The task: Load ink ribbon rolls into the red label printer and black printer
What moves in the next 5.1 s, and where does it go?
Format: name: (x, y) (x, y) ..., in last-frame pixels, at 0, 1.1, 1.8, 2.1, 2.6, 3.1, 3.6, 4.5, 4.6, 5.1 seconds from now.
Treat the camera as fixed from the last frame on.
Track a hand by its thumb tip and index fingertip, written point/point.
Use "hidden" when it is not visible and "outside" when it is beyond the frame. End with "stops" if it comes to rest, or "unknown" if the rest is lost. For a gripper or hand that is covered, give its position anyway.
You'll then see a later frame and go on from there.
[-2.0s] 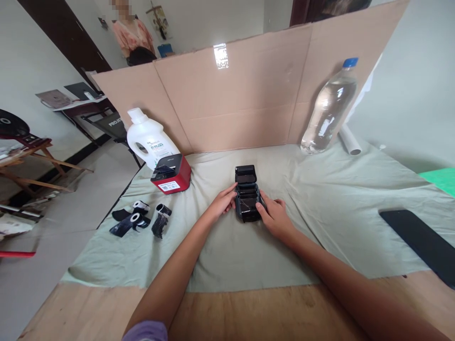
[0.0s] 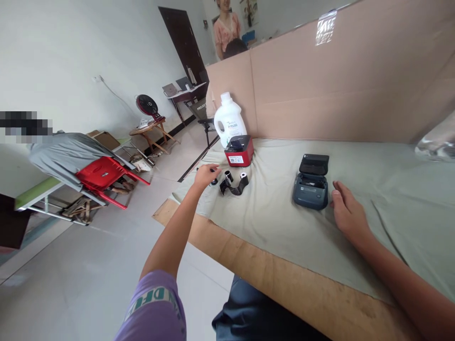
small black printer: (311, 188) (311, 188) (311, 188) (314, 186) (313, 188) (311, 190) (310, 194) (454, 178) (452, 177) (443, 177)
black ink ribbon roll: (227, 179) (315, 172) (319, 166) (313, 175) (313, 179) hidden hidden hidden hidden hidden
left hand: (220, 171)/(219, 167) (307, 178)/(308, 169) (304, 189)/(304, 175) (303, 190)/(311, 188) (303, 192)/(310, 191) (304, 197)/(311, 195) (313, 211)/(308, 181) outside outside (227, 144)/(222, 142)

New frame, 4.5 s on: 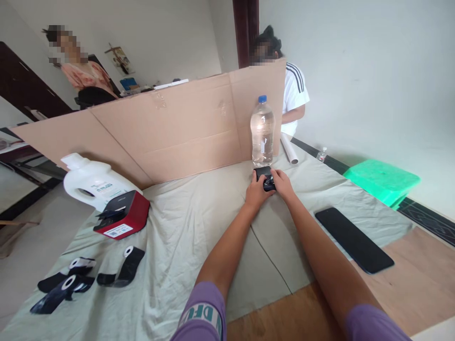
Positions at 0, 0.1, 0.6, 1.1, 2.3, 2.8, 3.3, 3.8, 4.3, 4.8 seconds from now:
red label printer: (123, 215) (123, 215) (123, 215) (131, 207) (199, 226) stops
left hand: (274, 192)/(267, 180) (274, 194)/(267, 179) (89, 218)/(81, 217) (104, 212)/(112, 206) (183, 255)/(176, 233) (188, 252)/(181, 235) (192, 249)/(183, 238) (189, 245)/(179, 243) (191, 244)/(182, 241) (192, 245)/(181, 239)
right hand: (271, 167)/(268, 175) (271, 168)/(269, 173) (173, 212)/(174, 200) (116, 223)/(136, 191) (200, 253)/(205, 214) (201, 253)/(205, 222) (199, 253)/(204, 223) (199, 254)/(205, 223) (201, 252)/(204, 223) (203, 250)/(204, 217)

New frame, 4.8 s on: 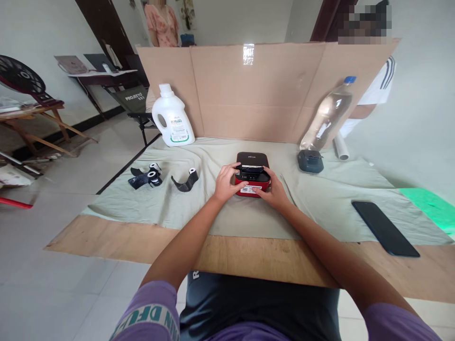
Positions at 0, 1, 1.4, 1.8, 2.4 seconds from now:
right hand: (253, 189)/(263, 166) (269, 175)/(263, 162) (262, 161)/(257, 158) (258, 166)/(255, 168) (256, 170)/(253, 170)

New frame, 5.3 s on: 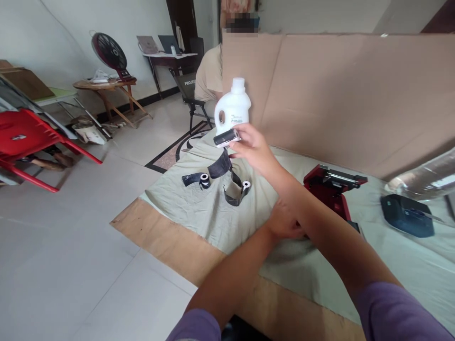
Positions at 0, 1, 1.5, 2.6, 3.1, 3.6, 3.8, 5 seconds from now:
red label printer: (331, 201) (322, 208) stops
black ink ribbon roll: (226, 138) (331, 228) (348, 242) (339, 277) (335, 275) (345, 280) (349, 271) (355, 273)
left hand: (312, 226)/(309, 210) (320, 251)/(311, 242) (333, 265)/(313, 263) (323, 268)/(329, 270) (314, 269)/(322, 273) (312, 264)/(318, 260) (320, 272)/(320, 260) (332, 276)/(327, 276)
right hand: (229, 144)/(232, 134) (344, 239)/(345, 227) (359, 254)/(361, 248) (334, 286)/(327, 250) (325, 288)/(336, 253) (343, 283)/(342, 255) (360, 277)/(352, 252) (384, 287)/(355, 253)

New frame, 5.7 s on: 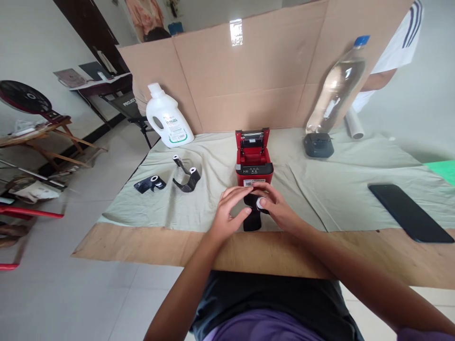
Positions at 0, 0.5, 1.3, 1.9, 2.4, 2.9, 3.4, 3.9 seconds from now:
black ink ribbon roll: (255, 203) (253, 194) (231, 184) (229, 187) (229, 191) (228, 188) (228, 189) (225, 196)
left hand: (252, 208)/(253, 189) (252, 196)/(255, 187) (236, 185)/(231, 181) (236, 186)/(232, 183) (236, 192)/(227, 187) (231, 191)/(229, 180) (233, 195)/(229, 189) (235, 197)/(225, 194)
right hand: (258, 200)/(252, 188) (259, 197)/(251, 188) (254, 201)/(251, 190) (258, 198)/(254, 187) (254, 208)/(246, 195) (253, 211)/(247, 195) (255, 208)/(249, 193) (250, 206)/(241, 196)

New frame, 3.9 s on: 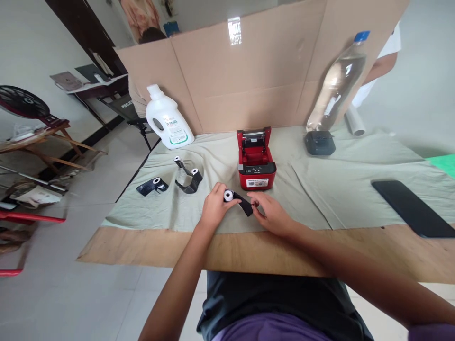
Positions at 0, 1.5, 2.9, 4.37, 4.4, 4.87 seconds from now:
black ink ribbon roll: (229, 196) (218, 203) (135, 194) (147, 190) stops
black ink ribbon roll: (196, 176) (196, 176) (196, 176) (195, 176) (195, 175) (242, 181)
left hand: (238, 198)/(229, 194) (225, 208)/(226, 199) (150, 188)/(137, 193) (198, 175)/(196, 171) (199, 175)/(196, 171) (239, 183)/(238, 178)
right hand: (254, 206)/(245, 196) (235, 210)/(223, 204) (236, 211)/(226, 201) (236, 211)/(227, 202) (236, 211)/(227, 202) (243, 185)/(234, 174)

